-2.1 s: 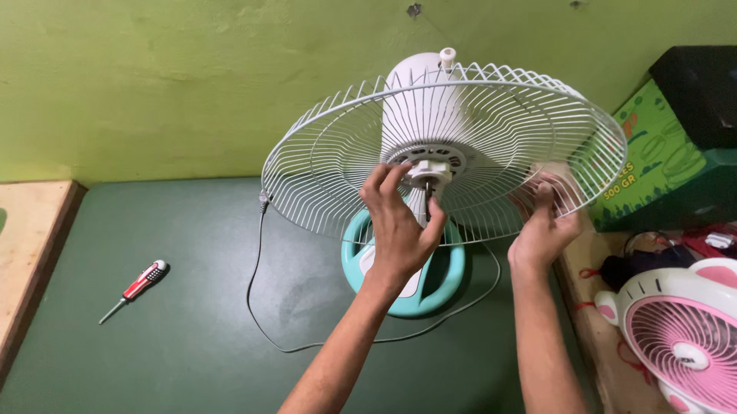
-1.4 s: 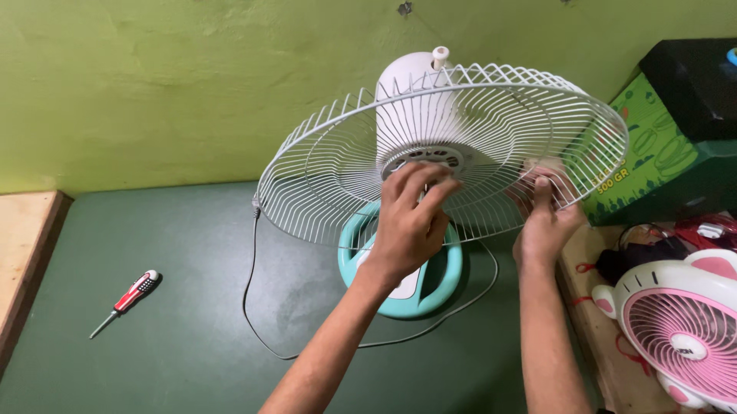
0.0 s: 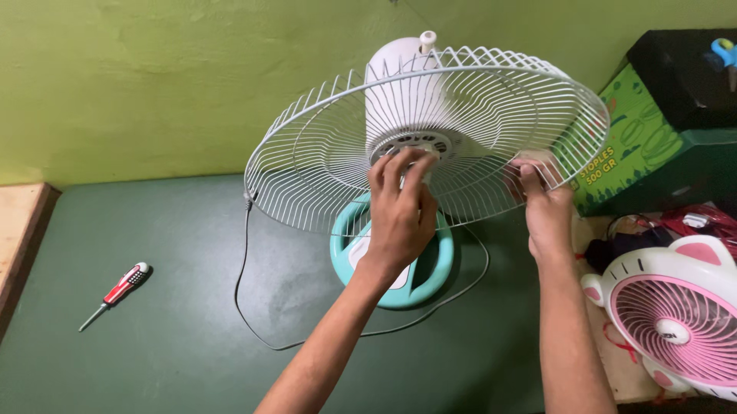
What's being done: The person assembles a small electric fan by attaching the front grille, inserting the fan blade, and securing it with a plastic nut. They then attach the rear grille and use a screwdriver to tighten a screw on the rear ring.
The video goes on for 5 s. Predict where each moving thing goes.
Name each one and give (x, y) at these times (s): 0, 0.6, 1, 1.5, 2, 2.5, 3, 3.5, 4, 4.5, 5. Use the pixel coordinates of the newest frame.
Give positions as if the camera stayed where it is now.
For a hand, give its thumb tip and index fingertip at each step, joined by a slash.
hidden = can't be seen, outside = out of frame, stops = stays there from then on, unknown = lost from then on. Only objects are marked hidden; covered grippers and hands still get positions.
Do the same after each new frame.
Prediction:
left hand: (425, 190)/(430, 154) (419, 198)/(445, 167) (421, 191)/(408, 151) (418, 193)/(419, 154) (424, 201)/(434, 155) (405, 196)/(391, 164) (410, 198)/(389, 166) (420, 195)/(391, 162) (419, 197)/(395, 168) (425, 188)/(394, 166) (423, 192)/(397, 167)
right hand: (523, 168)/(517, 164) (547, 140)/(534, 138) (546, 140)/(534, 140) (547, 139)/(536, 137) (548, 139)/(541, 134) (482, 188)/(474, 181) (446, 166)/(428, 148) (423, 180)/(433, 157) (417, 177)/(435, 161) (426, 178)/(438, 156) (424, 180)/(440, 165)

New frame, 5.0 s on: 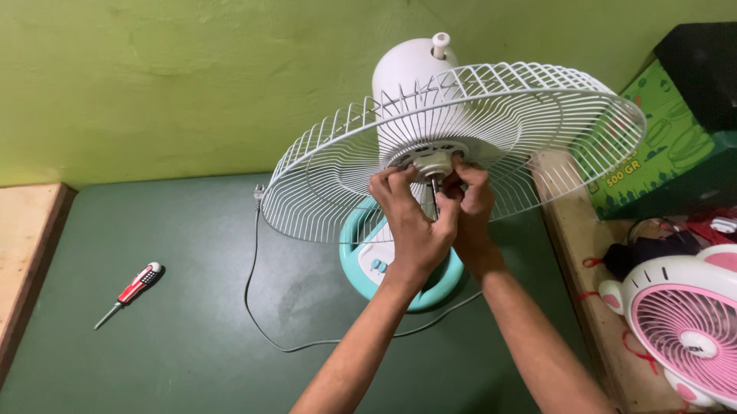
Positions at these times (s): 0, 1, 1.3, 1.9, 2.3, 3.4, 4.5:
white and teal table fan with wire rear grille: (427, 148) (444, 177) stops
white grille lock nut: (433, 166) (449, 176) (456, 196) (456, 196) hidden hidden hidden
left hand: (441, 194)/(414, 169) (452, 218)/(421, 181) (423, 266)/(407, 244) (259, 394)/(246, 374) outside outside outside
right hand: (439, 181)/(457, 166) (450, 211)/(466, 168) (433, 236)/(431, 219) (285, 339)/(270, 327) outside/(113, 409) outside outside

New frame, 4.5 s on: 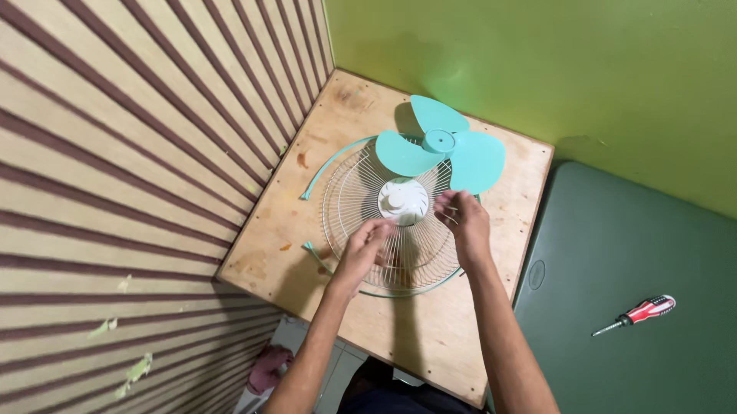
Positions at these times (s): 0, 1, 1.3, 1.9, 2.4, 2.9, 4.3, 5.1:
teal three-blade fan propeller: (439, 144) (439, 144) (439, 141) (480, 132) (561, 160) outside outside outside
left hand: (376, 233)/(379, 215) (393, 219)/(379, 192) (393, 217)/(379, 192) (380, 204)/(368, 185) (458, 182)/(469, 174) outside outside outside
right hand: (467, 190)/(445, 191) (417, 204)/(427, 202) (431, 169)/(430, 180) (484, 180)/(473, 180) (576, 225)/(554, 217) outside/(713, 371) outside outside

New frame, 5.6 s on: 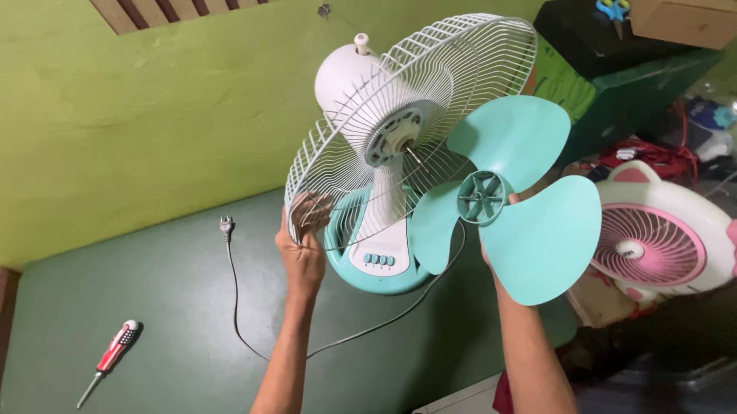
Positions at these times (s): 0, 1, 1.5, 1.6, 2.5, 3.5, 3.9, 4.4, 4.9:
teal three-blade fan propeller: (483, 197) (444, 184) (446, 187) (448, 188) (447, 185) (431, 166) (422, 160) (420, 160) (417, 155)
left hand: (306, 213)/(311, 194) (306, 206)/(310, 189) (308, 201)/(310, 182) (308, 202)/(311, 182) (310, 201)/(315, 181) (296, 189)/(303, 170) (294, 184)/(303, 165) (298, 187)/(302, 171) (292, 182)/(301, 171)
right hand: (510, 191)/(508, 172) (426, 209)/(470, 171) (425, 213)/(449, 190) (430, 212)/(450, 194) (428, 211)/(469, 173) (401, 195)/(427, 157) (397, 188)/(412, 150) (395, 183)/(409, 144) (386, 182)/(404, 141)

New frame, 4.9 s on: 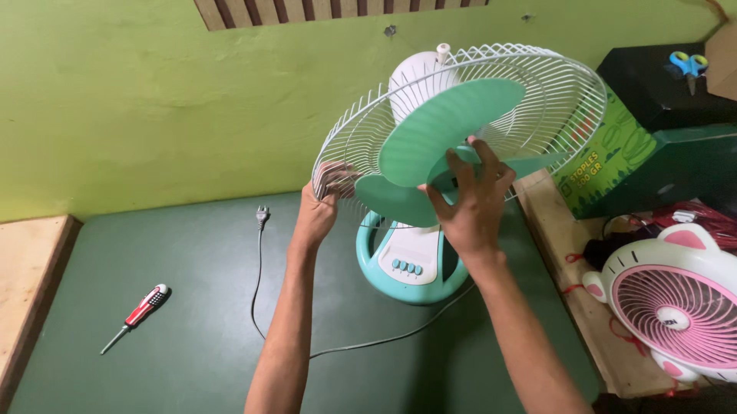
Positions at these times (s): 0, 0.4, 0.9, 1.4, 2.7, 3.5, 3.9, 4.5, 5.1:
white and teal table fan with wire rear grille: (426, 140) (448, 233) stops
teal three-blade fan propeller: (457, 170) (471, 199) stops
white blade cap nut: hidden hidden outside outside outside outside outside outside (26, 330)
left hand: (338, 176)/(348, 168) (346, 218)/(320, 185) (180, 368)/(170, 350) outside outside outside outside outside (12, 338)/(16, 333)
right hand: (423, 191)/(447, 155) (412, 244)/(428, 235) (209, 331)/(212, 331) (63, 407)/(66, 412) outside outside outside outside (38, 331)/(61, 321)

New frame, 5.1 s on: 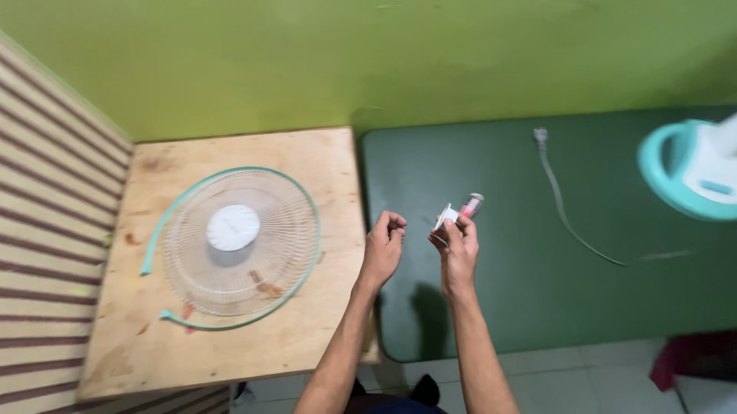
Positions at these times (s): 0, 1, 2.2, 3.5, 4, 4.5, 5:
white blade cap nut: (447, 220) outside outside outside outside outside outside
left hand: (397, 230)/(401, 225) outside outside outside outside outside outside
right hand: (451, 221)/(451, 214) outside outside outside outside outside outside

